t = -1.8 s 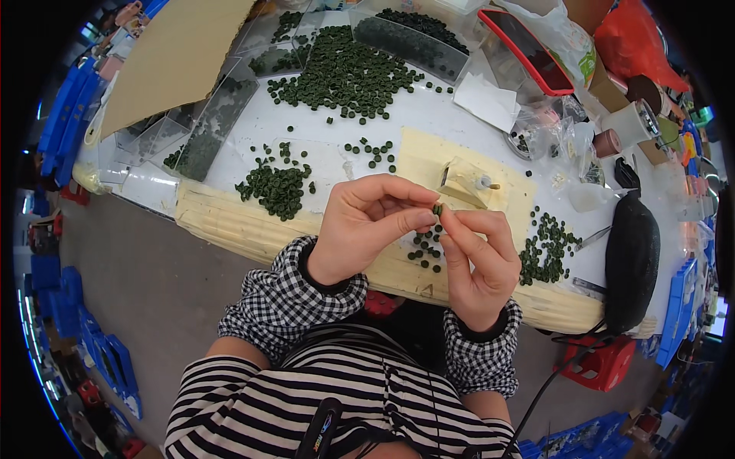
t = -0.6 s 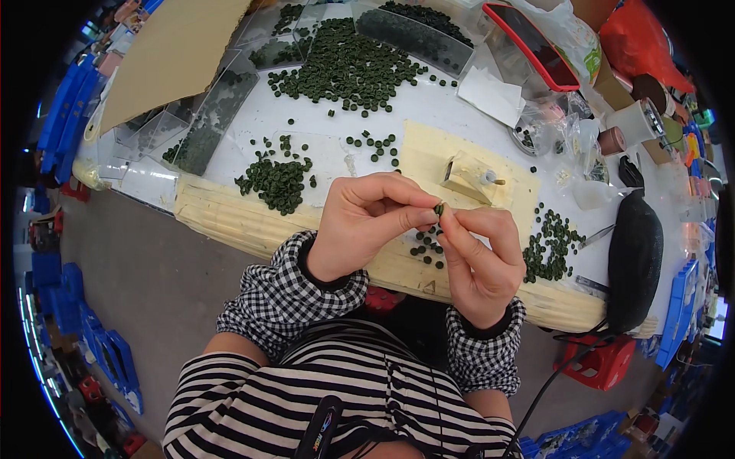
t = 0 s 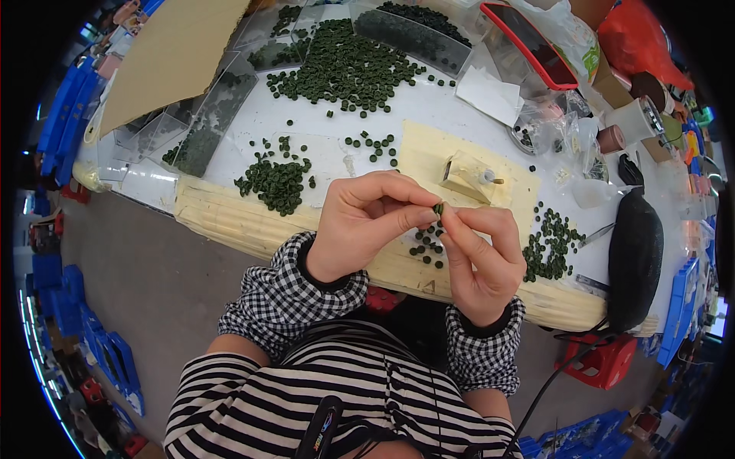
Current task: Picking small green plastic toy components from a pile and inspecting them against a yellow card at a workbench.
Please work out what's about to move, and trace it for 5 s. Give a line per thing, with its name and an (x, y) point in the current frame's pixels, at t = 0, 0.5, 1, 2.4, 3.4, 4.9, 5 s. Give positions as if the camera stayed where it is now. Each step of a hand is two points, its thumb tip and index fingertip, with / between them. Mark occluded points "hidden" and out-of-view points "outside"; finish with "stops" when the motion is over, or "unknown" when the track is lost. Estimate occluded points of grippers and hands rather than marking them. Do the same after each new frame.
small green plastic disc: (439, 209) (439, 210) (402, 162) stops
thin needle tool with a brown grip: (497, 181) (497, 181) (497, 181) (478, 208) (471, 205) (493, 182) (493, 182)
left hand: (425, 218)/(434, 199) (425, 221)/(437, 202) (388, 179)/(399, 165) (415, 197)/(439, 189) (414, 200)/(427, 191) (421, 209)/(419, 153) (421, 209)/(419, 153)
right hand: (439, 235)/(444, 208) (441, 236)/(446, 210) (474, 220)/(482, 195) (490, 207)/(490, 197) (477, 207)/(478, 196) (440, 229)/(441, 200) (439, 230)/(440, 201)

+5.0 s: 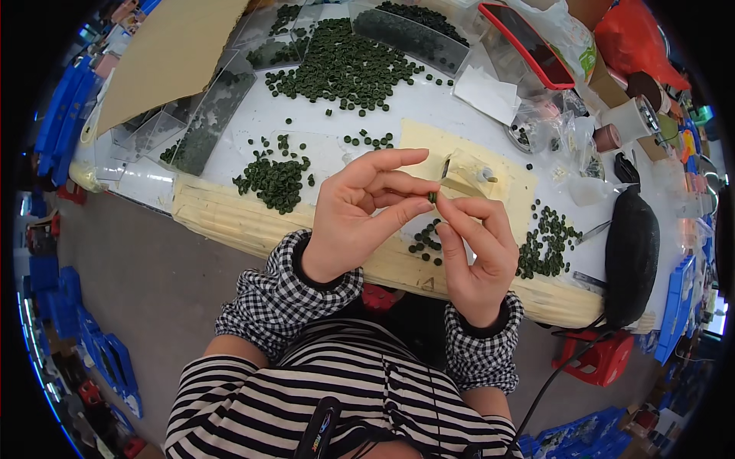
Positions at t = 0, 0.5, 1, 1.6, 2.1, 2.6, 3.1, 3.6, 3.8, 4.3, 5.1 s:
small green plastic disc: (432, 197) (434, 200) (434, 200) (433, 203) (433, 204) (394, 174) (387, 171) stops
small green plastic disc: (412, 249) (412, 249) (412, 249) (412, 249) (412, 249) (412, 249) (413, 247) (437, 192) (437, 192) (439, 201) (439, 200)
thin needle tool with a brown grip: (491, 179) (491, 179) (491, 179) (491, 179) (491, 179) (491, 179) (491, 179) (496, 179) (497, 179) (483, 204) (500, 195)
left hand: (421, 206)/(419, 151) (419, 210)/(429, 192) (418, 209)/(429, 190) (418, 211)/(429, 197) (415, 212)/(429, 198) (385, 175)/(393, 164) (409, 254)/(409, 240) (419, 191)/(438, 179) (418, 188)/(442, 179) (421, 193)/(446, 190) (419, 194)/(445, 189)

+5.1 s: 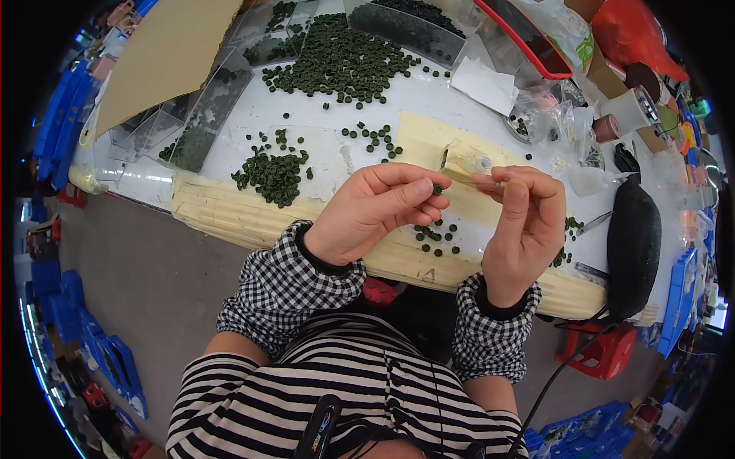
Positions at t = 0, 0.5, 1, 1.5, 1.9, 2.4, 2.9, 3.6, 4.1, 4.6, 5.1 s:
thin needle tool with a brown grip: (498, 182) (496, 175) (494, 168) stops
left hand: (417, 184)/(443, 179) (422, 191)/(431, 166) (420, 196)/(425, 179) (420, 197)/(431, 180) (422, 201)/(433, 184) stops
right hand: (508, 180)/(505, 176) (500, 166)/(508, 155) (444, 213)/(444, 184) (438, 217)/(440, 188) stops

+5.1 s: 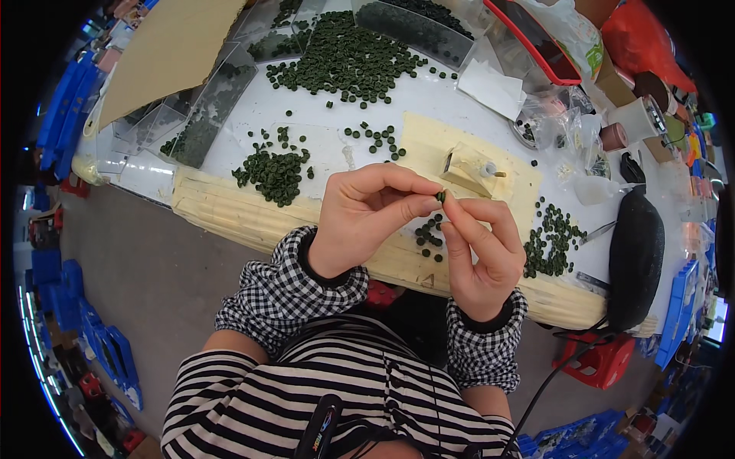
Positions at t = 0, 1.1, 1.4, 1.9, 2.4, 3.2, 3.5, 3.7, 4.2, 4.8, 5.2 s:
small green plastic disc: (440, 196) (387, 155) (387, 155) hidden hidden hidden hidden hidden hidden hidden hidden
small green plastic disc: hidden (425, 240) (423, 234) (437, 173) (438, 188) (440, 191) (440, 191) (440, 186) (440, 183) (444, 188) (443, 191)
thin needle tool with a brown grip: (500, 174) (500, 174) (500, 174) (500, 173) (497, 198) (479, 189) (520, 179) (513, 169) (503, 169) stops
left hand: (425, 206)/(434, 188) (414, 243)/(420, 233) (414, 235)/(423, 225) (417, 163)/(443, 162) (420, 175)/(445, 181) (422, 177)/(447, 184) (423, 180)/(445, 185) (423, 182)/(443, 176) (429, 193)/(439, 166) (429, 200)/(439, 180) (428, 202)/(438, 182)
right hand: (440, 224)/(446, 195) (471, 215)/(482, 191) (486, 209)/(494, 185) (503, 178)/(511, 166) (508, 191)/(509, 184) (489, 183)/(484, 179) (529, 177)/(527, 177) (519, 166)/(526, 169) (465, 212)/(468, 186) (446, 220)/(451, 188) (444, 224)/(449, 191)

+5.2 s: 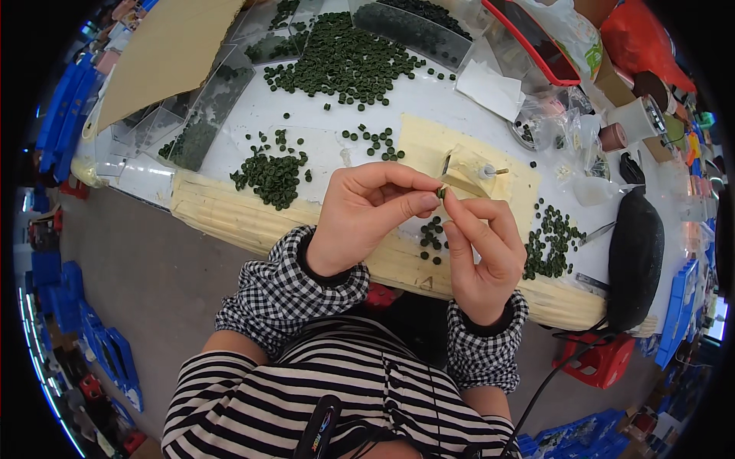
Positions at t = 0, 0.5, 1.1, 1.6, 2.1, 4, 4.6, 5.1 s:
small green plastic disc: (441, 193) (442, 195) (442, 196) (408, 179) (386, 162) (386, 162) hidden hidden
small green plastic disc: hidden hidden hidden hidden (432, 235) (433, 203) (433, 189) (434, 189)
left hand: (426, 204)/(437, 184) (427, 208)/(439, 186) (426, 209)/(438, 191) (398, 186)/(405, 172) (422, 240)/(424, 229) (419, 182)/(439, 203) (420, 188)/(434, 180) (424, 203)/(435, 179)
right hand: (442, 226)/(447, 193) (443, 227)/(449, 194) (442, 227)/(445, 193) (481, 213)/(488, 185) (485, 213)/(490, 188) unknown

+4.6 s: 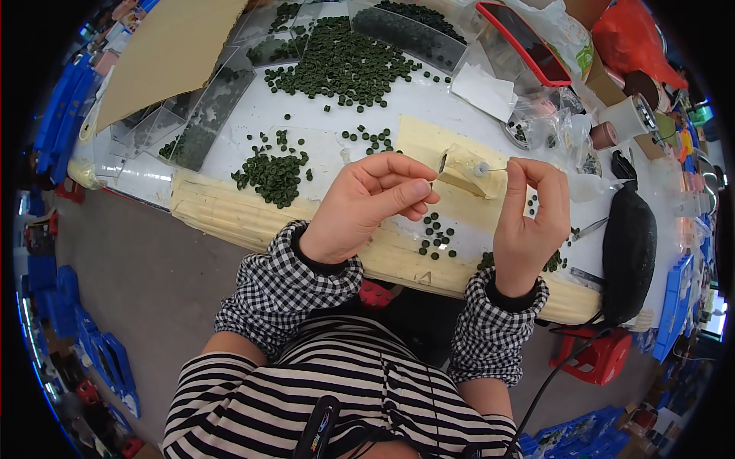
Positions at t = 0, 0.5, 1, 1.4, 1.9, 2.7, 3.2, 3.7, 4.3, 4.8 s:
left hand: (419, 185)/(432, 178) (423, 199)/(433, 176) (421, 202)/(426, 177) (419, 208)/(427, 192) (422, 206)/(430, 187) (418, 205)/(428, 189) (418, 202)/(429, 186) stops
right hand: (514, 166)/(518, 168) (470, 205)/(474, 182) (438, 216)/(440, 187) stops

